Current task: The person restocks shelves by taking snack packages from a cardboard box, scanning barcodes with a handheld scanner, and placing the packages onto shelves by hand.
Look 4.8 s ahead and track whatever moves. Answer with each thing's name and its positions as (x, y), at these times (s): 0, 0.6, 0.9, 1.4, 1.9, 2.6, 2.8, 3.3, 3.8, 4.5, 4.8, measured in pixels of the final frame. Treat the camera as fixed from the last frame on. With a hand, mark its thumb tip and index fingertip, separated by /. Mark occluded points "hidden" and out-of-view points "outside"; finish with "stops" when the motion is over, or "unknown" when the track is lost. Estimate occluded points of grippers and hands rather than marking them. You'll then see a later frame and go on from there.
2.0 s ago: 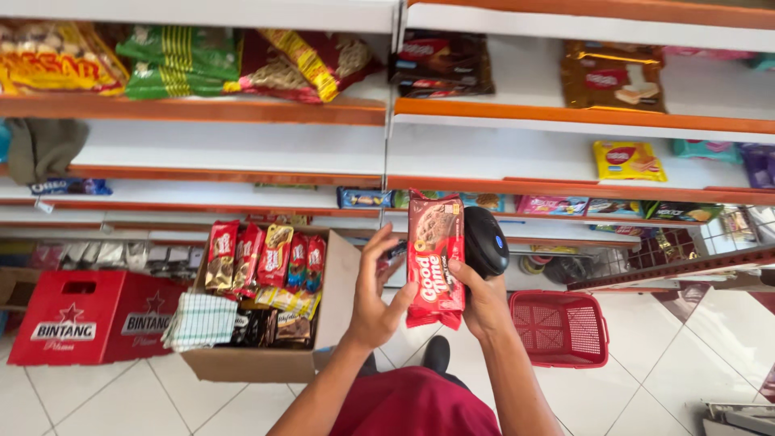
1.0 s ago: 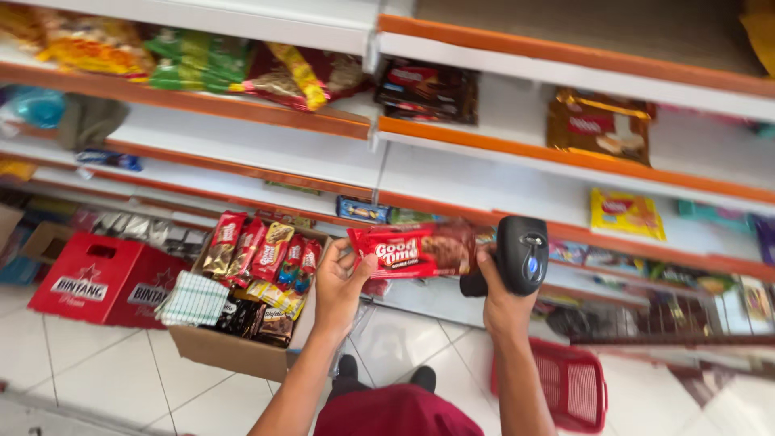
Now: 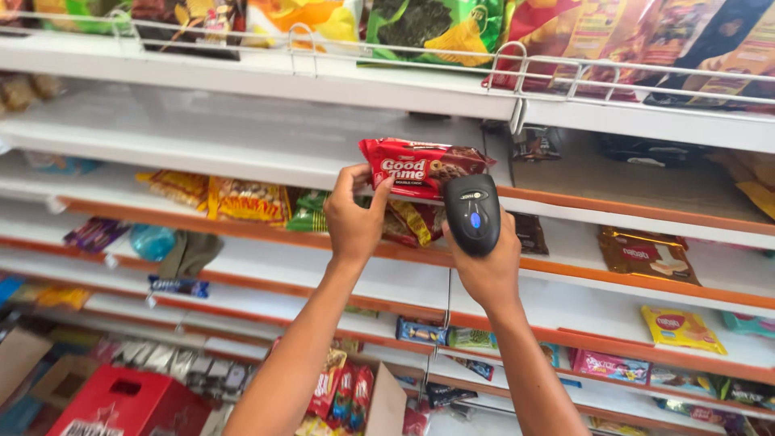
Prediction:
black handheld barcode scanner: (472, 214) (448, 206) (450, 195) (455, 294) (397, 380) (379, 386) (384, 386) (399, 356) (421, 343) (379, 375) (372, 378)
dark red Good Time double choc cookie pack: (424, 168) (434, 167) (436, 157) (469, 146) stops
red and yellow Good Time cookie pack: (328, 331) (328, 331) (328, 331) (328, 331) (328, 331) (331, 319) (328, 322) (346, 338) (359, 338) (336, 317) (314, 319)
left hand: (388, 178)/(372, 168) (400, 193)/(394, 183) (404, 195)/(401, 175) (401, 278)/(400, 277) (325, 399)/(323, 395) (340, 345)/(339, 361) (334, 348)/(329, 357) (363, 399)/(350, 388) (357, 353)/(358, 343) (338, 338)/(341, 331) (328, 342)/(324, 328)
right hand: (441, 226)/(461, 207) (433, 226)/(454, 186) (429, 207)/(452, 182) (426, 303)/(436, 295) (384, 387)/(385, 390) (362, 396)/(363, 399) (367, 396)/(368, 399) (378, 365)/(384, 364) (403, 357)/(401, 346) (358, 393)/(365, 392) (349, 398)/(355, 398)

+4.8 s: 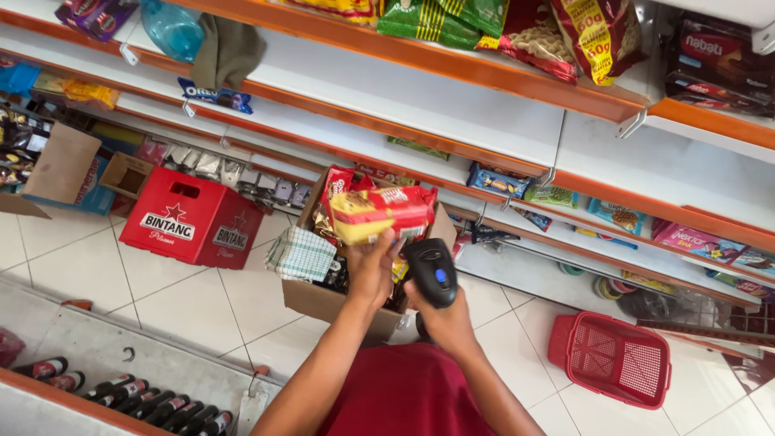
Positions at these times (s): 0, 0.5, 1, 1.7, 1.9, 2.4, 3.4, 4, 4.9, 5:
black handheld barcode scanner: (432, 272) (438, 231) (468, 211) (520, 62) (499, 51) (441, 32) (421, 257) (388, 271) (427, 262) (427, 261)
red and yellow Good Time cookie pack: (383, 213) (379, 261) (352, 212) outside outside outside hidden hidden hidden hidden
red and gold Good Time cookie pack: (355, 192) (355, 192) (355, 192) (355, 192) (355, 192) (355, 192) (355, 192) (364, 201) (395, 259) (394, 261)
left hand: (389, 232)/(381, 212) (368, 277)/(365, 247) (327, 195)/(332, 163) outside outside outside (356, 233)/(354, 231) (364, 231)/(352, 223) (367, 286)/(366, 265) (366, 281)/(364, 259)
right hand: (406, 290)/(411, 289) (403, 253)/(420, 221) (435, 228)/(439, 198) (463, 66)/(499, 24) (455, 66)/(478, 27) (415, 53)/outside (402, 262)/(404, 255) (368, 280)/(369, 277) (402, 260)/(411, 258) (397, 264)/(413, 254)

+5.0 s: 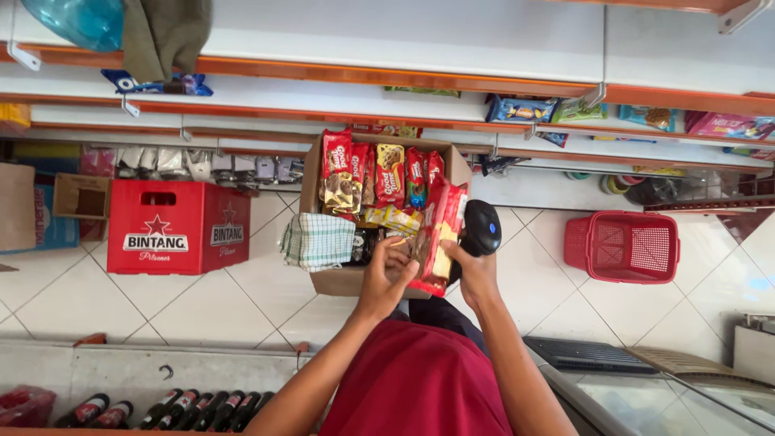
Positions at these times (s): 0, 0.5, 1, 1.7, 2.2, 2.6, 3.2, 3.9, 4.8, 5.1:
black handheld barcode scanner: (480, 229) (479, 242) (523, 233) (535, 257) (503, 260) (439, 260) (483, 205) (570, 71) outside outside
red and gold Good Time cookie pack: (438, 235) (436, 262) (479, 286) (487, 218) (464, 191) (423, 187) (403, 210) (384, 101) outside outside
left hand: (417, 267)/(405, 241) (435, 252)/(432, 232) (469, 249)/(470, 236) (462, 235)/(450, 226) (450, 224)/(439, 200) (406, 221)/(395, 188) (412, 325)/(396, 275) (311, 204)/(287, 93) outside outside
right hand: (447, 240)/(459, 223) (447, 264)/(456, 258) (494, 255)/(499, 247) (512, 280)/(507, 265) (479, 278)/(478, 279) (411, 280)/(416, 277) (431, 243)/(455, 180) (480, 88)/(533, 30) outside outside

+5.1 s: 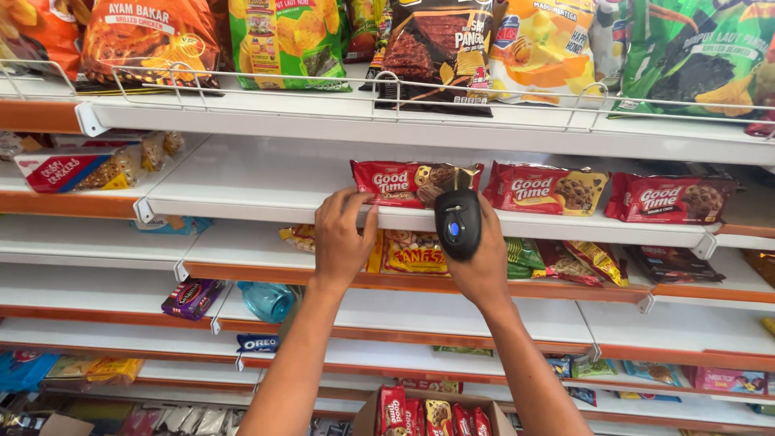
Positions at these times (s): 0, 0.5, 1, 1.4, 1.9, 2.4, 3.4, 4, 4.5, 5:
black handheld barcode scanner: (458, 224) (455, 217) (474, 369) outside outside (448, 427) (486, 432) outside outside (482, 401)
red and gold Good Time cookie pack: (391, 413) (391, 413) (391, 413) (391, 413) (390, 374) (419, 421) outside (456, 411) (464, 408) (430, 396)
left hand: (376, 209)/(370, 196) (375, 201)/(374, 188) (439, 366)/(439, 367) outside/(415, 433) (390, 410)/(375, 409) outside outside/(453, 422) (461, 427)/(446, 408) (461, 426)/(455, 418) outside/(429, 396)
right hand: (442, 234)/(468, 197) (442, 232)/(458, 192) (453, 384)/(457, 377) outside outside (434, 425)/(432, 423) outside outside outside (466, 416)/(466, 396)

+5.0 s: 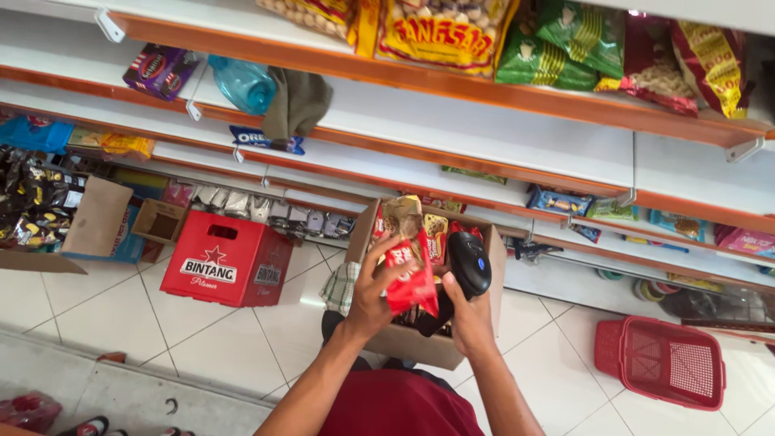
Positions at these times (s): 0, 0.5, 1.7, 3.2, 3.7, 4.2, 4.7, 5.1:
black handheld barcode scanner: (467, 265) (431, 220) (503, 18) (448, 283) (437, 293) (455, 286) (448, 263) (428, 249)
red and gold Good Time cookie pack: (409, 256) (368, 196) outside hidden hidden hidden hidden hidden
red and gold Good Time cookie pack: (406, 231) (406, 231) (406, 231) (406, 231) (409, 226) (421, 251) (412, 269) (375, 229)
left hand: (418, 294)/(406, 257) (351, 251)/(350, 204) outside (395, 267)/(395, 262) (417, 257)/(402, 236) (406, 263)/(407, 251) (399, 265)/(405, 258) (368, 236)/(365, 213)
right hand: (446, 277)/(452, 257) (381, 240)/(404, 205) (453, 25)/(474, 23) (428, 282)/(430, 279) (417, 298)/(419, 298) (435, 285)/(437, 283) (420, 268)/(436, 251) (400, 254)/(417, 248)

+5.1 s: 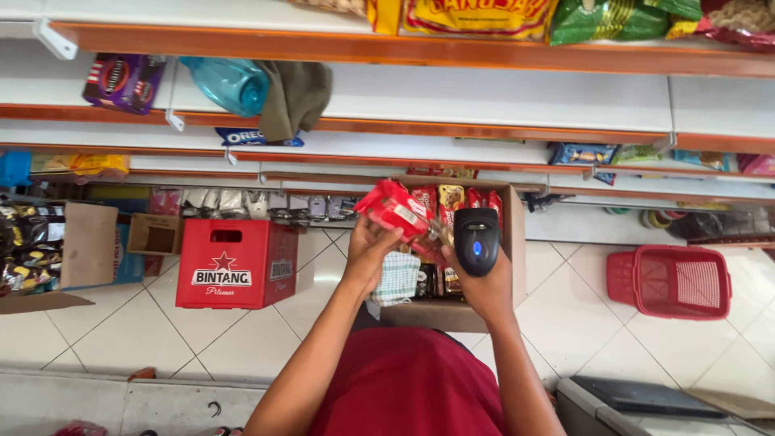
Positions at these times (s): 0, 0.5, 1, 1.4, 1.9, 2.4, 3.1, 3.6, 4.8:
black handheld barcode scanner: (476, 241) (398, 261) (405, 258) (428, 213) (436, 189) (650, 152) (583, 18) outside (487, 268)
red and gold Good Time cookie pack: (403, 218) (410, 199) (402, 201) (397, 232) (402, 174) (470, 79) outside outside hidden
left hand: (402, 232)/(393, 206) (377, 220)/(379, 202) (364, 226)/(366, 204) (384, 301)/(383, 274) (356, 282)/(342, 205) (349, 147)/(314, 56) outside outside (433, 250)/(430, 250)
right hand: (446, 251)/(462, 240) (374, 280)/(380, 275) (372, 277)/(377, 270) (409, 230)/(416, 207) (384, 208)/(408, 167) (537, 122)/(606, 97) (535, 22)/outside (499, 24)/outside (468, 275)/(469, 268)

